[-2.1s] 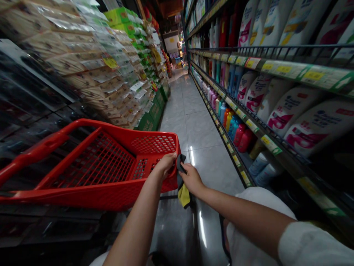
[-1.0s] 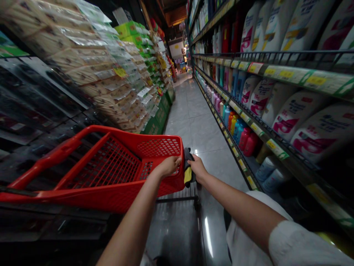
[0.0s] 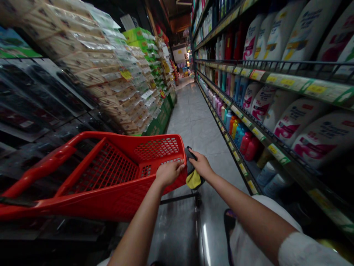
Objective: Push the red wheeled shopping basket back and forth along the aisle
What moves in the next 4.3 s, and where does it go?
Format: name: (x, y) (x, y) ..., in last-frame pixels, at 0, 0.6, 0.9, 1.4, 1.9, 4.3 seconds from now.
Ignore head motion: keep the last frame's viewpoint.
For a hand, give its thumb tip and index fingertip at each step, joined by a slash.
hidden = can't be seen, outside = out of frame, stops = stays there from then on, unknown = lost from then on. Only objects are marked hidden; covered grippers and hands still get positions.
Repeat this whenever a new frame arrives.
red wheeled shopping basket: (117, 176) (115, 182) (115, 183) (109, 186) (109, 186) (119, 184)
grey and yellow cloth: (192, 171) (195, 177) (196, 161) (185, 155) (182, 157) hidden
left hand: (184, 166)/(184, 166) (185, 167)/(184, 171) (186, 169)/(185, 165) (188, 170)/(179, 148) (180, 159)/(177, 154) (177, 171)/(170, 184)
right hand: (189, 160)/(185, 151) (189, 165)/(183, 164) (194, 152)/(192, 146) (184, 151)/(183, 140) (184, 146)/(179, 143) unknown

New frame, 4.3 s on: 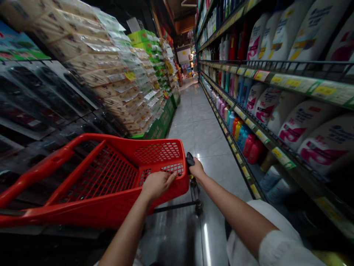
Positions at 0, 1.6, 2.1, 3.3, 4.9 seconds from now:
red wheeled shopping basket: (119, 183) (118, 180) (112, 189) (115, 197) (119, 198)
grey and yellow cloth: hidden (194, 151) (191, 146) (185, 157) (196, 162)
left hand: (177, 172)/(170, 185) (184, 154)/(179, 163) (182, 163)/(178, 171) (168, 167)/(165, 172) (173, 167)/(169, 176)

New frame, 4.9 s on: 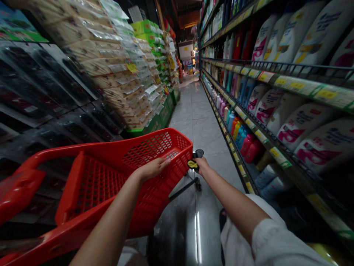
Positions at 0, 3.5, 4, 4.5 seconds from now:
grey and yellow cloth: (196, 159) (200, 147) hidden hidden
right hand: (190, 156)/(192, 156) (194, 148)/(197, 143) unknown

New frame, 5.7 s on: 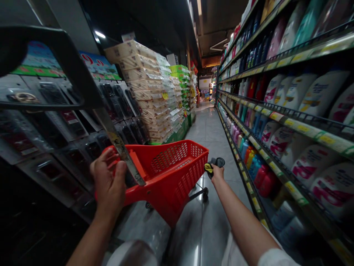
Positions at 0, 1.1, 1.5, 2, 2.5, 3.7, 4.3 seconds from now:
red wheeled shopping basket: (163, 174) (154, 176) (151, 181) (148, 181) (154, 178) (163, 173) (159, 177)
grey and yellow cloth: (214, 166) (185, 166) (177, 170) (189, 163) (160, 174) (196, 179) (203, 163)
left hand: (123, 163)/(120, 152) (123, 144)/(137, 163) (119, 146)/(134, 164) (117, 147)/(132, 166) (120, 149)/(141, 162) (124, 150)/(135, 171) (117, 153)/(129, 176)
right hand: (210, 163)/(214, 163) (185, 169)/(183, 162) (178, 176)/(171, 169) (195, 167)/(188, 160) (167, 184)/(163, 170) (194, 183)/(199, 175) (200, 170)/(204, 163)

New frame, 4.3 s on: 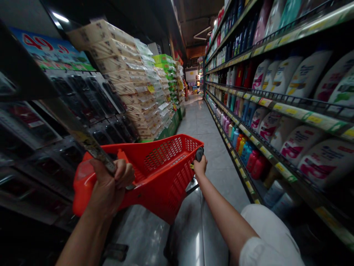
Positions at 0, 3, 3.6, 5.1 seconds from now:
grey and yellow cloth: (199, 156) (193, 159) hidden (167, 165)
left hand: (97, 157)/(117, 181) (105, 152)/(125, 175) (111, 150)/(129, 172) (113, 149)/(138, 164)
right hand: (196, 163)/(199, 156) (190, 165)/(192, 160) unknown

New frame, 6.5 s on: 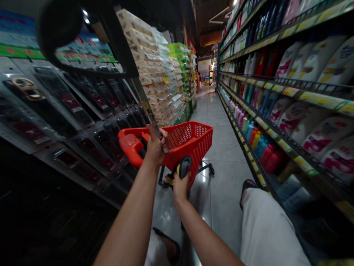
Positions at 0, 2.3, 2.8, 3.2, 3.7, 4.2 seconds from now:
grey and yellow cloth: (182, 169) (200, 180) (197, 185) (190, 179) (176, 165) (170, 168)
left hand: (149, 123)/(165, 139) (152, 125)/(162, 146) (150, 125)/(162, 145) (147, 126)/(162, 145) (143, 129)/(159, 147) (141, 129)/(157, 150)
right hand: (177, 174)/(182, 169) (198, 177)/(204, 171) (194, 183)/(197, 178) unknown

